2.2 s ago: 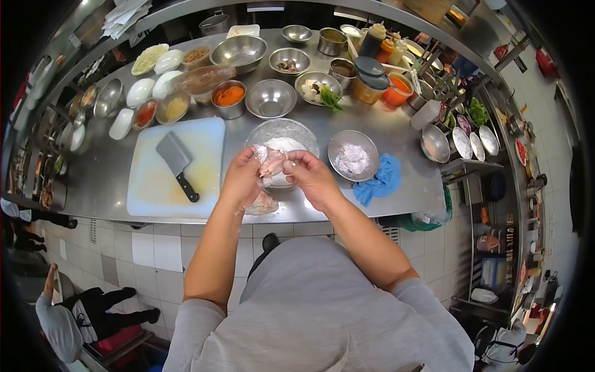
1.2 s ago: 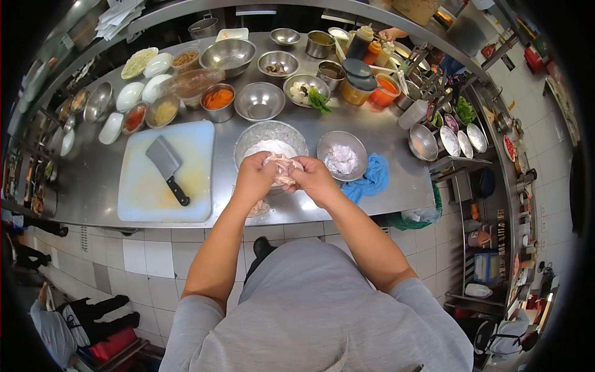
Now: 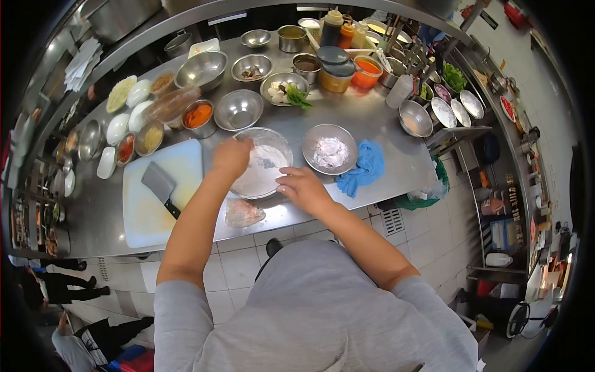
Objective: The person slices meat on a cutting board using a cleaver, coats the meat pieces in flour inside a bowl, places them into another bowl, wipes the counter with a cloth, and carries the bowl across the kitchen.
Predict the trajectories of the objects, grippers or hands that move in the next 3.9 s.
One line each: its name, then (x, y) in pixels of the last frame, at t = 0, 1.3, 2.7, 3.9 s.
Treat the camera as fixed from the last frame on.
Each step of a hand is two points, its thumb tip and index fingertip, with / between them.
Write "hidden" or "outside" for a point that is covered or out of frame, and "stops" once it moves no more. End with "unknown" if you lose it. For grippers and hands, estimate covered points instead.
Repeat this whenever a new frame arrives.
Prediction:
raw chicken piece: hidden (256, 167) (262, 169) (263, 135)
left hand: (248, 152)/(246, 143) (261, 181)/(257, 175) (252, 170)/(251, 164) (261, 141)/(261, 127)
right hand: (281, 187)/(280, 179) (351, 175)/(361, 162) unknown

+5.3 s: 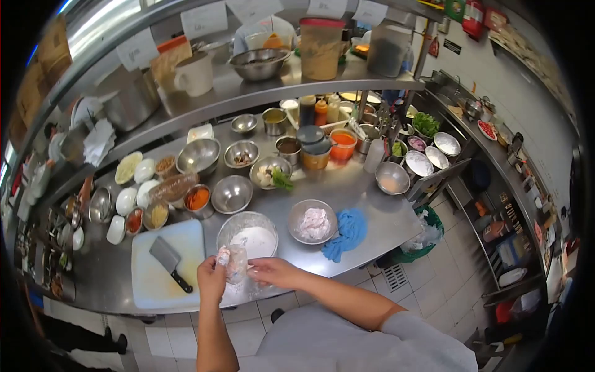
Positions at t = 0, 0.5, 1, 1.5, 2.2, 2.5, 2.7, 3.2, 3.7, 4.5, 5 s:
raw chicken piece: (232, 263) (247, 242) (251, 242) (235, 245) (241, 243) (247, 241) (244, 242) (250, 241) (257, 241) (254, 227) (261, 220)
small clear plastic bag: (237, 266) (252, 245) (256, 240) (417, 203) hidden hidden hidden hidden hidden hidden hidden
left hand: (223, 253)/(228, 263) (240, 242)/(234, 237) (255, 243)/(255, 237) (239, 237)/(240, 230) (240, 241)/(242, 235) (237, 240)/(234, 226) (237, 243)/(234, 230) (239, 238)/(242, 230) (245, 235)/(249, 223) (236, 214)/(245, 215) (253, 243)/(253, 226)
right hand: (250, 269)/(246, 268) (251, 240)/(246, 242) (259, 237)/(254, 234) (428, 199)/(428, 195) (332, 238)/(333, 227) (260, 247)/(260, 233) (249, 246)/(250, 236) (253, 245)/(251, 243) (261, 235)/(255, 235) (256, 231)/(255, 223) (256, 206)/(252, 216)

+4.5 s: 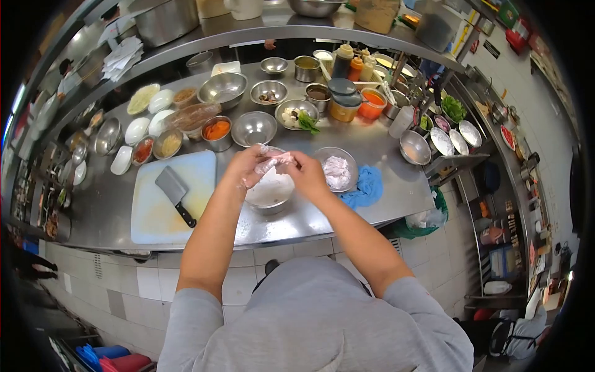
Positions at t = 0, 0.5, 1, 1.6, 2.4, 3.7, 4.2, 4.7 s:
raw chicken piece: (277, 162) (285, 155) (295, 149) (279, 168) (268, 184) (275, 183) (273, 186) (274, 178)
left hand: (263, 142)/(273, 146) (278, 175)/(280, 158) (269, 162)/(275, 161) (268, 158)/(269, 152) (270, 178)/(262, 175) (268, 183)/(271, 175) (272, 194)/(276, 190) (267, 184)/(271, 174)
right hand: (284, 163)/(283, 155) (289, 136)/(283, 146) (299, 139)/(295, 145) (285, 177)/(284, 173) (354, 203)/(360, 193) stops

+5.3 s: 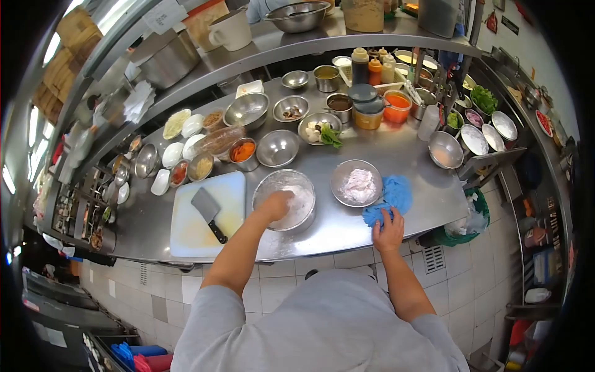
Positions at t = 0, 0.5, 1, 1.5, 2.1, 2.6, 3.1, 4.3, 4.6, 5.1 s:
raw chicken piece: (293, 199) (293, 174) (352, 175) hidden hidden hidden hidden hidden hidden hidden
steel pot of flour: (284, 200) (284, 200) (284, 200) (284, 200) (284, 200) (284, 200) (284, 200) (135, 57) outside outside
steel bowl of floured meat: (357, 183) (357, 183) (357, 183) (358, 182) (353, 206) (291, 260) (213, 294) (199, 321) (202, 328) outside
blue cloth: (392, 198) (392, 198) (392, 198) (392, 198) (427, 191) (397, 194) (301, 249) (366, 194) stops
left hand: (287, 204)/(294, 193) (288, 175)/(294, 162) (349, 179)/(351, 168) (367, 197)/(366, 188) (362, 231)/(363, 229) (302, 284)/(302, 286) (222, 317)/(223, 318) (213, 335)/(210, 330) (217, 340)/(215, 336) outside
right hand: (379, 221)/(384, 208) (381, 220)/(386, 208) (382, 220)/(388, 209) (387, 214)/(394, 205) (433, 192)/(441, 179) (382, 191)/(399, 179) (281, 261)/(280, 252) (121, 44)/(125, 27) unknown

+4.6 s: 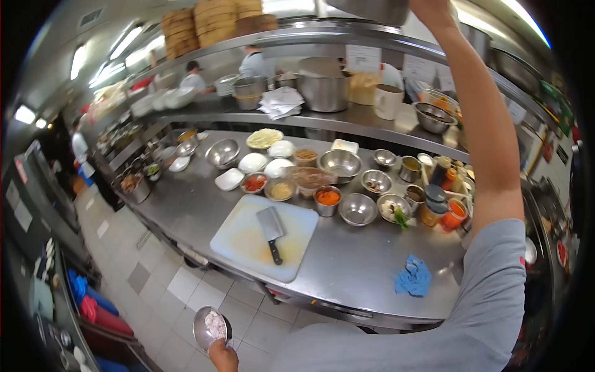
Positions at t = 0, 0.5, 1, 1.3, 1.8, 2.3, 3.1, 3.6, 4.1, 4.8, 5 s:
steel bowl of floured meat: (211, 327) (191, 371) (136, 337) (141, 339) (120, 332) (106, 327) (83, 274) (75, 245) (76, 184) (99, 141) (110, 143)
left hand: (226, 345)/(226, 341) outside (148, 348)/(149, 347) (153, 348)/(154, 348) (149, 349)/(150, 350) (113, 328)/(114, 329) (88, 274)/(88, 275) (77, 246)/(78, 247) (75, 189)/(75, 188) (96, 144)/(96, 144) (106, 145)/(107, 144)
right hand: outside outside (266, 264)/(281, 245) (209, 263)/(206, 250) (136, 263)/(132, 259) (159, 261)/(165, 259) (119, 226)/(124, 225) (112, 213)/(116, 213) (117, 217)/(120, 219) (114, 195)/(116, 198) (106, 198)/(106, 203)

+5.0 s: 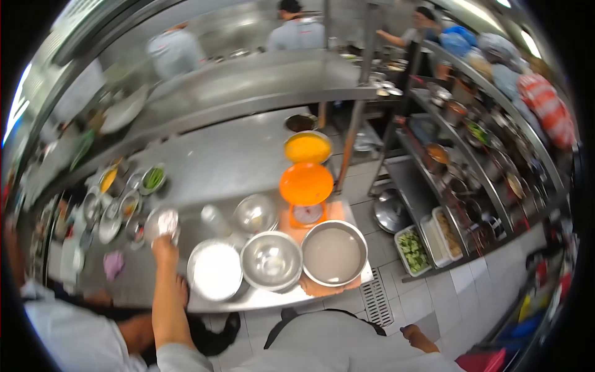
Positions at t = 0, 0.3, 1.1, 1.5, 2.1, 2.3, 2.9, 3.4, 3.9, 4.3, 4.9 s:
steel bowl of floured meat: (163, 226) (188, 217) (185, 166) (185, 166) (185, 166) hidden hidden hidden hidden hidden hidden
left hand: (170, 241)/(171, 238) (190, 234)/(192, 233) (311, 226)/(302, 188) (435, 298)/(435, 280) (429, 275)/(429, 265) (463, 281)/(461, 279) (485, 264)/(483, 261) (477, 267)/(474, 266) (520, 230)/(517, 231) (522, 225)/(520, 226) (528, 213)/(525, 215)
right hand: (399, 326)/(403, 330) (368, 362)/(373, 366) outside outside outside outside (463, 361)/(459, 367) (520, 309)/(518, 313) (529, 289)/(528, 294) (532, 286)/(531, 291) (546, 240)/(545, 243)

